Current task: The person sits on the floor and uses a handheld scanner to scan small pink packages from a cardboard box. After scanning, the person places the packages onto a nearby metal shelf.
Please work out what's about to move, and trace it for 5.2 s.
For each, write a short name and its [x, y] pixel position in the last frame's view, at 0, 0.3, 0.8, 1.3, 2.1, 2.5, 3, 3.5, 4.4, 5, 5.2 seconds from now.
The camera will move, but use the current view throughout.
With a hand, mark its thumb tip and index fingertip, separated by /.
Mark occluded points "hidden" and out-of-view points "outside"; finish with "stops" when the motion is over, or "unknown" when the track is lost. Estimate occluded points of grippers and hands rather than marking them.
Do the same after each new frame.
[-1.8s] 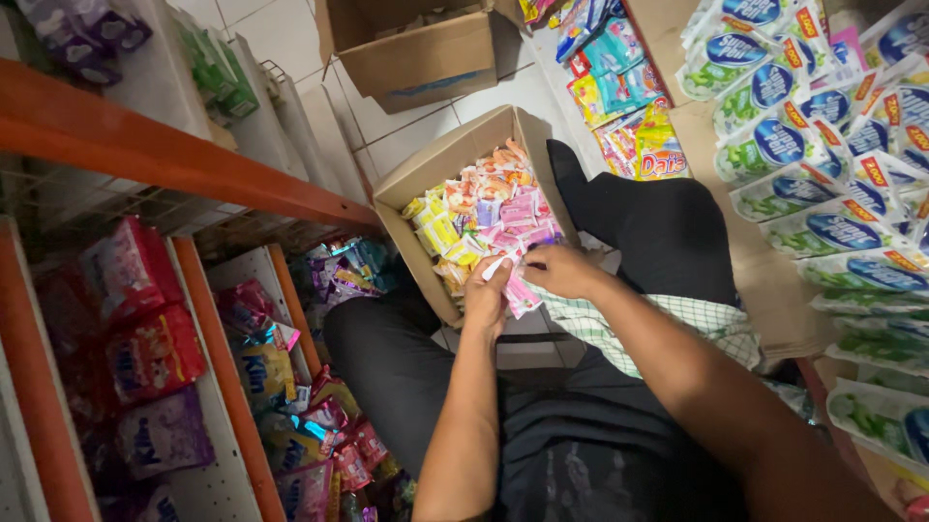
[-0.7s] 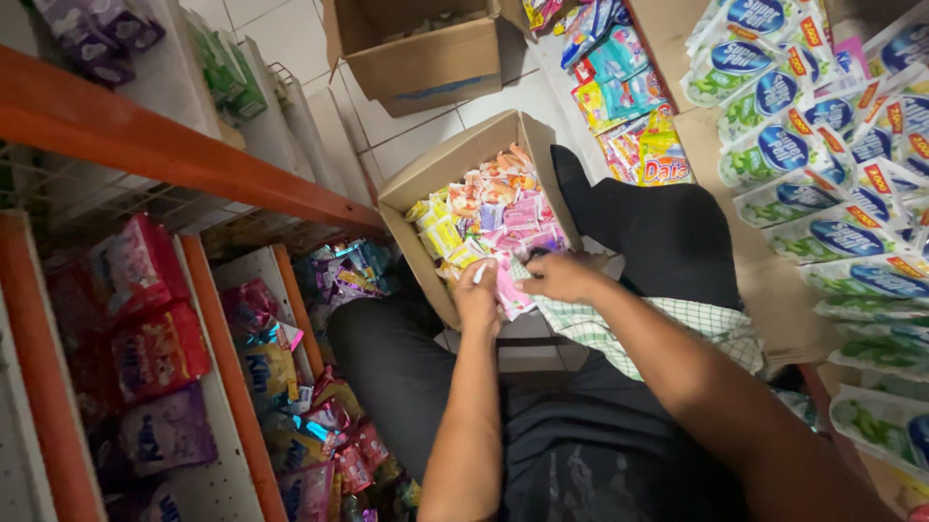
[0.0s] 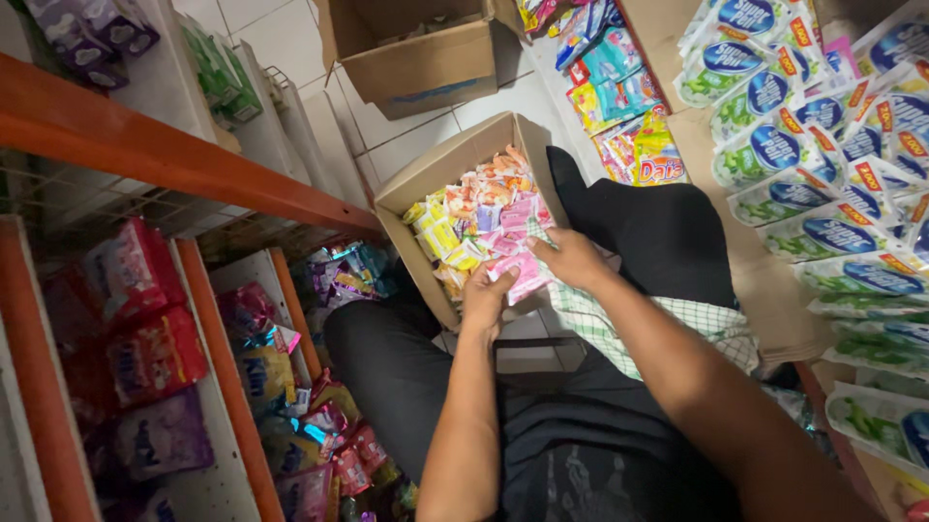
pink soap packet: [521, 274] [537, 284] [529, 266] [516, 278] [514, 278] [521, 279] [523, 280] [534, 285] [526, 284] [515, 275] [527, 275]
green and white checkered cloth: [639, 331] [646, 329] [616, 308] [631, 327] [632, 329] [632, 329] stops
left hand: [516, 268]/[511, 258] [537, 290]/[539, 275] [532, 281]/[525, 258] [508, 260]/[517, 253] [506, 262]/[512, 255] [515, 265]/[520, 255] [520, 267]/[524, 259] [529, 270]/[534, 266] [512, 267]/[521, 263] [497, 255]/[503, 261] [513, 260]/[514, 267]
right hand: [529, 242]/[541, 243] [532, 238]/[552, 249] [573, 200]/[569, 228] [526, 263]/[538, 263] [523, 270]/[534, 265] [527, 249]/[542, 227] [527, 255]/[539, 251] [534, 238]/[548, 251] [519, 262]/[529, 253] [526, 249]/[529, 259] [538, 229]/[545, 243]

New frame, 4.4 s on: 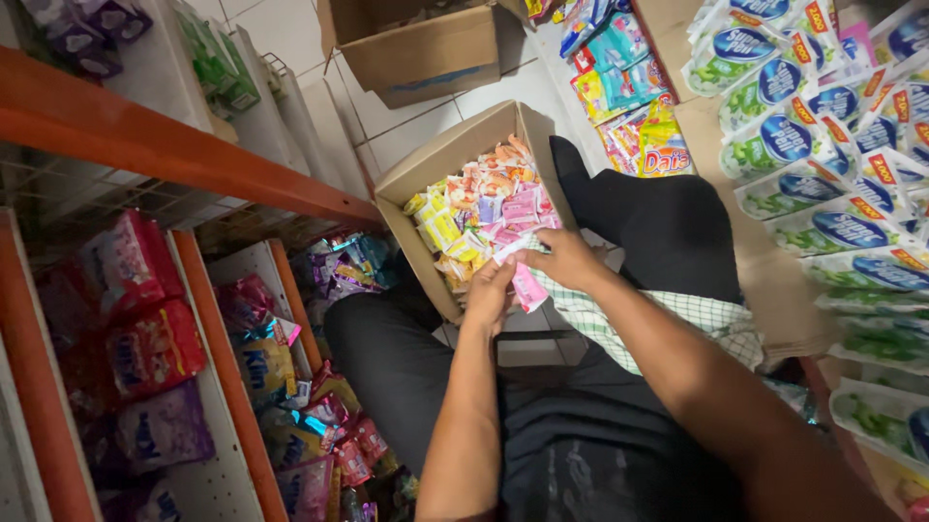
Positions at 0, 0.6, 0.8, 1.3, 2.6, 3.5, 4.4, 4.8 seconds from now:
pink soap packet: [524, 278] [514, 270] [525, 270] [515, 266] [508, 268] [521, 272] [525, 262] [529, 258]
left hand: [511, 261]/[520, 257] [495, 250]/[501, 256] [511, 254]/[513, 262] [505, 253]/[507, 245] [501, 257]/[498, 245] [513, 260]/[509, 260] [518, 270]/[517, 255] [521, 269]/[513, 257]
right hand: [518, 257]/[527, 247] [524, 244]/[528, 254] [537, 224]/[543, 237] [526, 245]/[532, 218] [526, 267]/[526, 254] [520, 247]/[531, 258] [531, 230]/[545, 244] [575, 191]/[580, 211]

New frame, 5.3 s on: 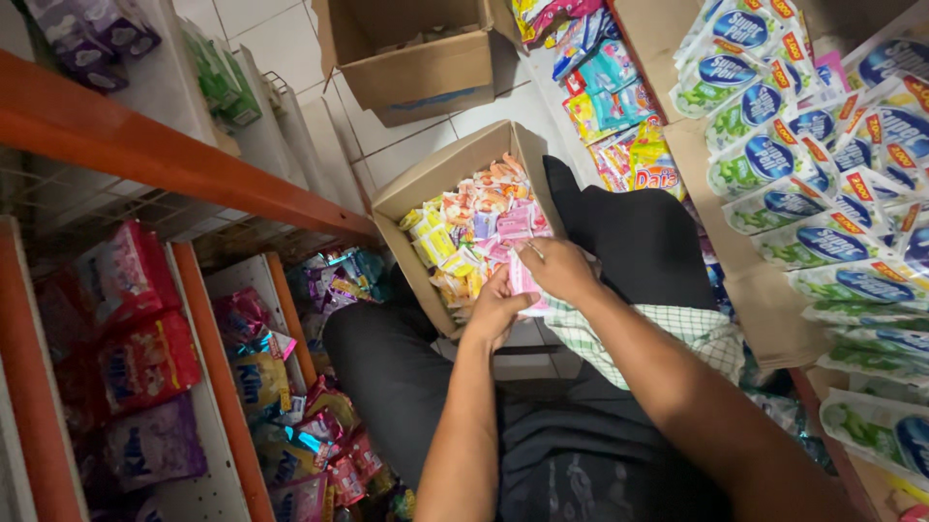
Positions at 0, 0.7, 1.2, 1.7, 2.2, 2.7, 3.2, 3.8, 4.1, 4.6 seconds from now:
pink soap packet: [525, 284] [485, 265] [504, 271] [509, 280] [514, 288] [504, 282] [494, 277] [469, 293] [474, 273] [472, 252]
black handheld barcode scanner: hidden hidden hidden hidden hidden [523, 269] [523, 269] [523, 269] [523, 269] [516, 251]
left hand: [536, 298]/[531, 260] [461, 261]/[486, 248] [467, 263]/[508, 244] [441, 276]/[492, 245] [494, 267]/[503, 258] [482, 271]/[493, 255] [463, 268]/[481, 261] [431, 269]/[465, 259] [434, 252]/[474, 239] [436, 240]/[483, 224]
right hand: [519, 246]/[525, 248] [490, 293]/[489, 255] [517, 236]/[520, 222] [487, 261]/[502, 232] [515, 260]/[517, 264] [485, 278]/[484, 244] [514, 242]/[512, 259] [522, 239]/[529, 242] [500, 240]/[506, 243] [498, 253]/[503, 265]

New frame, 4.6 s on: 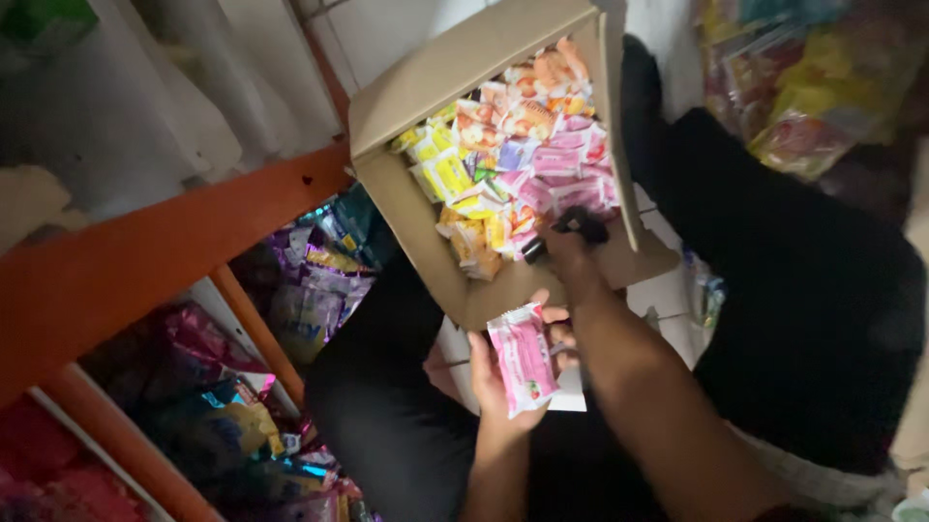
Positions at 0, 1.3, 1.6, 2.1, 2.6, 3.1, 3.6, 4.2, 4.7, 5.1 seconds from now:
pink soap packet: [523, 358] [540, 391] [543, 391] [532, 381] [525, 385] [463, 391] outside outside hidden hidden
black handheld barcode scanner: [568, 229] [614, 475] [611, 517] [613, 472] [584, 356] hidden hidden hidden hidden hidden
left hand: [466, 330]/[542, 291] [537, 372]/[541, 347] [543, 367]/[549, 349] [532, 363]/[533, 341] [486, 365]/[510, 335] [454, 378]/[436, 330] outside outside unknown
right hand: [539, 216]/[543, 228] [652, 450]/[632, 406] [651, 471]/[629, 430] [653, 446]/[640, 399] [614, 334]/[615, 312] [504, 324]/[503, 301] outside outside unknown

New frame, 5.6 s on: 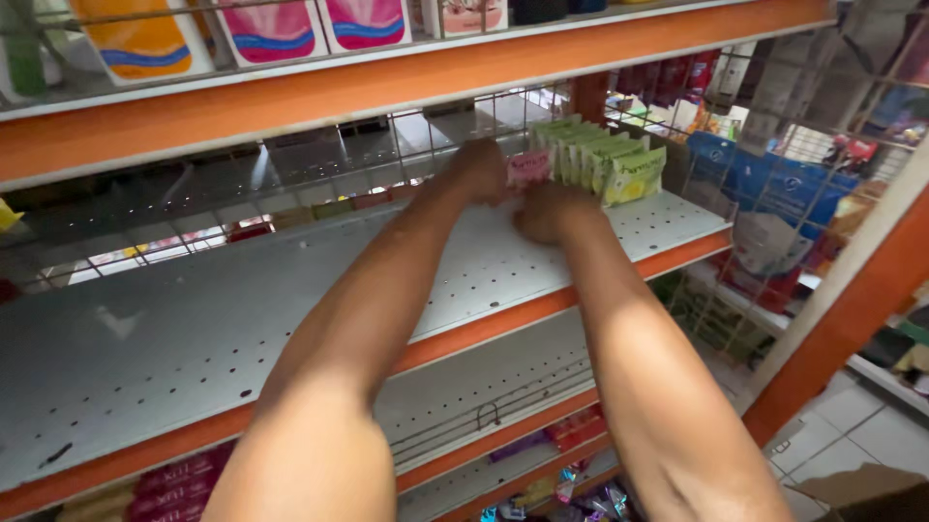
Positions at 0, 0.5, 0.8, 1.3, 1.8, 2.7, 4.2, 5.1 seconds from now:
pink soap packet: [527, 168] [522, 140] [525, 140] [515, 149] [513, 145] [526, 148] hidden hidden
left hand: [494, 207]/[488, 185] [513, 161]/[493, 146] [517, 157]/[500, 151] [501, 165]/[481, 146] [503, 163]/[478, 135] [518, 188]/[517, 188] outside outside
right hand: [520, 222]/[530, 205] [525, 185]/[526, 175] [528, 183]/[520, 169] [525, 186]/[525, 162] [517, 184]/[527, 176] [531, 180]/[534, 176] outside outside

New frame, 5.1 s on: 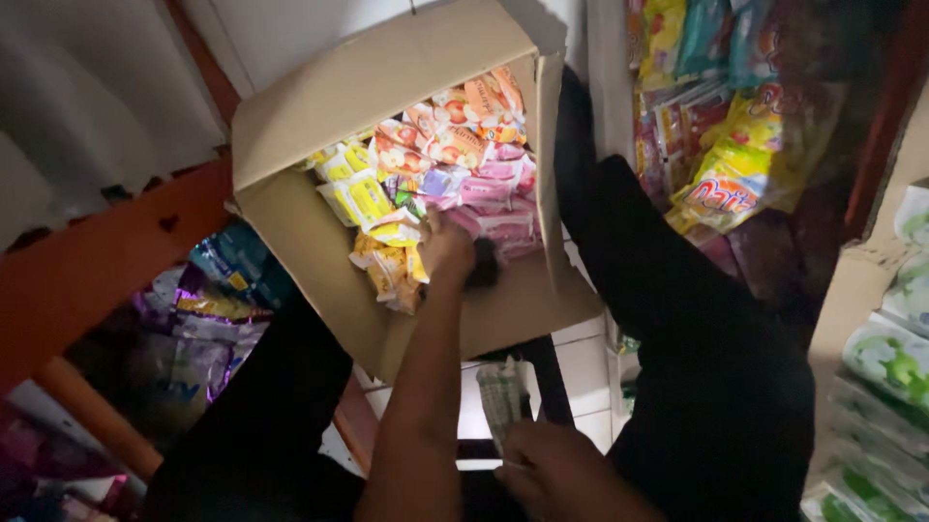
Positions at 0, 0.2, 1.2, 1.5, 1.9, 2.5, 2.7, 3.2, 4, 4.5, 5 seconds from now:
green and white checkered cloth: [507, 403] [494, 418] outside outside outside outside outside outside outside outside outside
pink soap packet: [463, 222] [455, 230] outside outside outside [413, 516] outside outside outside outside outside
left hand: [464, 236]/[445, 215] [467, 240]/[447, 224] outside outside outside outside/[387, 487] outside/[417, 484] [459, 517]/[473, 493] outside outside outside/[447, 511]
right hand: [501, 475]/[519, 467] [492, 472]/[508, 468] outside outside outside [586, 519]/[586, 492] [579, 500]/[573, 485] outside/[500, 520] outside/[519, 510] [525, 514]/[536, 497] [527, 514]/[543, 487]

